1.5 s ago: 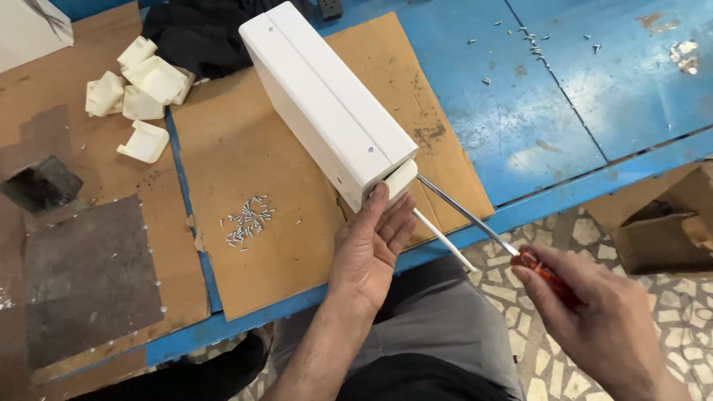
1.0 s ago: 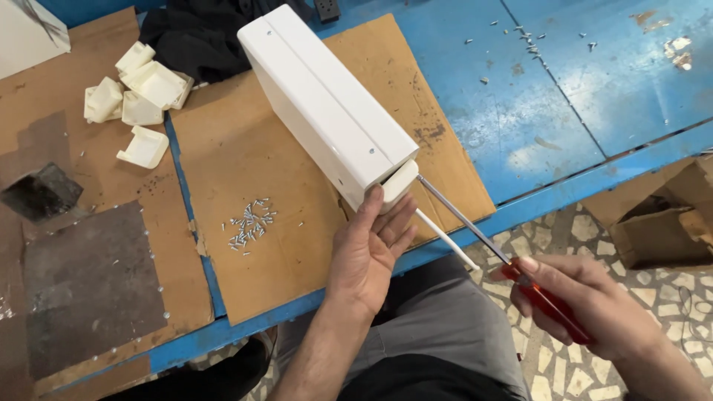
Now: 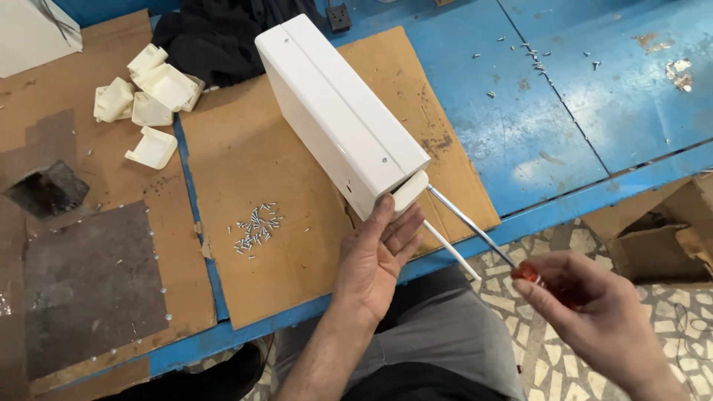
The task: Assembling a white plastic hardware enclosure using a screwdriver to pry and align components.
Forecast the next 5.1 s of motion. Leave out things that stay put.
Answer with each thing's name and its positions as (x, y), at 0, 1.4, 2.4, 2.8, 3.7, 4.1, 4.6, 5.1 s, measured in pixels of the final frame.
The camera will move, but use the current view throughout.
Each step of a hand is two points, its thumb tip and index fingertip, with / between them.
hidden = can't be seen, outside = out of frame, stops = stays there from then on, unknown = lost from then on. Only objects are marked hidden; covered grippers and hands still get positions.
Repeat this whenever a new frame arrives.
white box enclosure with cord: (341, 116) (342, 115) (327, 115) (336, 110) stops
red-handled screwdriver: (513, 265) (464, 304) (464, 293) (456, 298) (451, 303) (445, 306) (447, 297) (449, 301)
left hand: (384, 206)/(399, 200) (389, 205)/(404, 197) (390, 207)/(402, 195) (390, 222)/(408, 222) stops
right hand: (528, 285)/(527, 265) (469, 317)/(469, 325) (470, 319)/(478, 305) (464, 328)/(471, 298) (474, 316)/(446, 332) (467, 315)/(453, 317) (460, 319)/(454, 302) (476, 313)/(437, 315)

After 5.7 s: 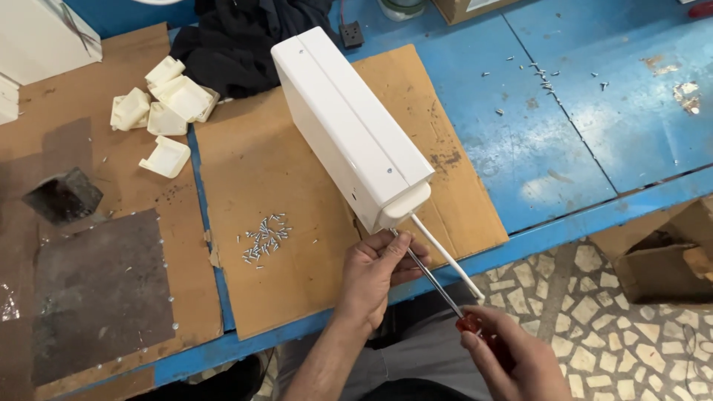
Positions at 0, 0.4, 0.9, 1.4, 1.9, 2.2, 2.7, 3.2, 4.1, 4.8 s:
white box enclosure with cord: (351, 127) (351, 127) (354, 118) (346, 120) (344, 118) stops
red-handled screwdriver: (457, 311) (444, 314) (486, 286) (483, 282) (481, 276) (479, 279) (474, 283) (478, 281) (463, 292) (473, 289)
left hand: (403, 235)/(415, 243) (343, 188)/(339, 200) (318, 54)/(286, 46) (302, 53)/(271, 38) (299, 56)/(267, 38) (300, 56)/(269, 39) (298, 56)/(268, 39) (419, 213)/(413, 119) (410, 202)/(407, 119) (413, 200)/(407, 117)
right hand: (467, 335)/(465, 309) (467, 332)/(445, 322) (495, 316)/(498, 291) (500, 286)/(493, 299) (494, 295)/(492, 290) (499, 294)/(488, 294) (500, 288)/(484, 300) (495, 288)/(483, 293) (469, 309)/(471, 298) (480, 302)/(482, 303)

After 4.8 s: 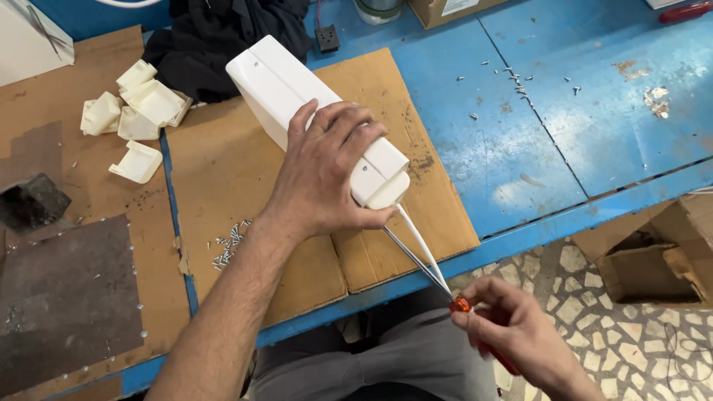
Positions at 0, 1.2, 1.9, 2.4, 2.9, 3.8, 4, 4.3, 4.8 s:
red-handled screwdriver: (452, 299) (496, 269) (494, 263) (487, 269) (494, 263) stops
left hand: (388, 212)/(380, 131) (388, 213)/(381, 132) (292, 81)/(233, 65) (288, 83)/(229, 66) stops
right hand: (460, 312)/(462, 312) (511, 282)/(506, 269) (521, 267)/(502, 279) (516, 275)/(506, 287) (519, 273)/(503, 267) (513, 278)/(506, 276) (514, 273)/(504, 286) (502, 283)/(503, 264) (510, 277)/(502, 267)

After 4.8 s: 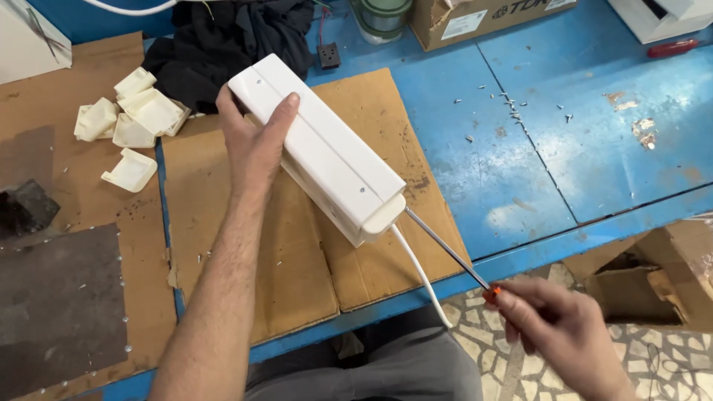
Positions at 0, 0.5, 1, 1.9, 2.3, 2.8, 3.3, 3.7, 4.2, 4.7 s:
red-handled screwdriver: (485, 285) (485, 287) (453, 316) (443, 309) stops
right hand: (505, 301)/(497, 291) (509, 289)/(489, 294) (461, 335)/(460, 326) (466, 328)/(458, 327) (459, 329)/(443, 328) (453, 337)/(457, 325) (457, 328)/(449, 324) (459, 325)/(450, 324) (459, 321)/(451, 332) (460, 316)/(441, 336)

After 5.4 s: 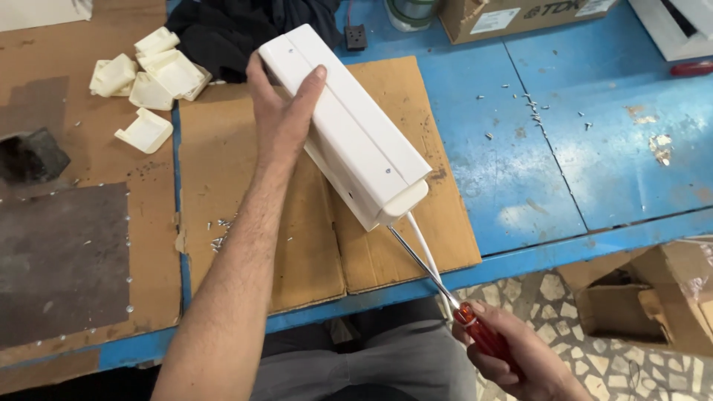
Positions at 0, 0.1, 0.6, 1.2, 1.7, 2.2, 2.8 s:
left hand: (318, 75)/(260, 49) (316, 75)/(258, 49) (318, 71)/(259, 46) (316, 74)/(258, 46) (317, 74)/(258, 47) (351, 220)/(353, 221) (399, 249)/(404, 256)
right hand: (481, 308)/(467, 332) (475, 316)/(467, 322) (476, 307)/(459, 316) (462, 321)/(460, 314) (467, 311)/(461, 325) (450, 332)/(467, 317) (472, 338)/(456, 329)

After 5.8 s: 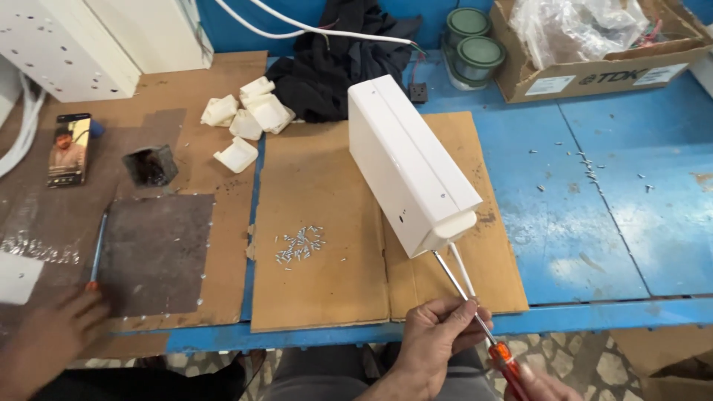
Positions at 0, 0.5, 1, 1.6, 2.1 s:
left hand: (470, 301)/(481, 309) (457, 291)/(468, 295) (450, 290)/(439, 248) (453, 290)/(446, 252) (451, 286)/(446, 252)

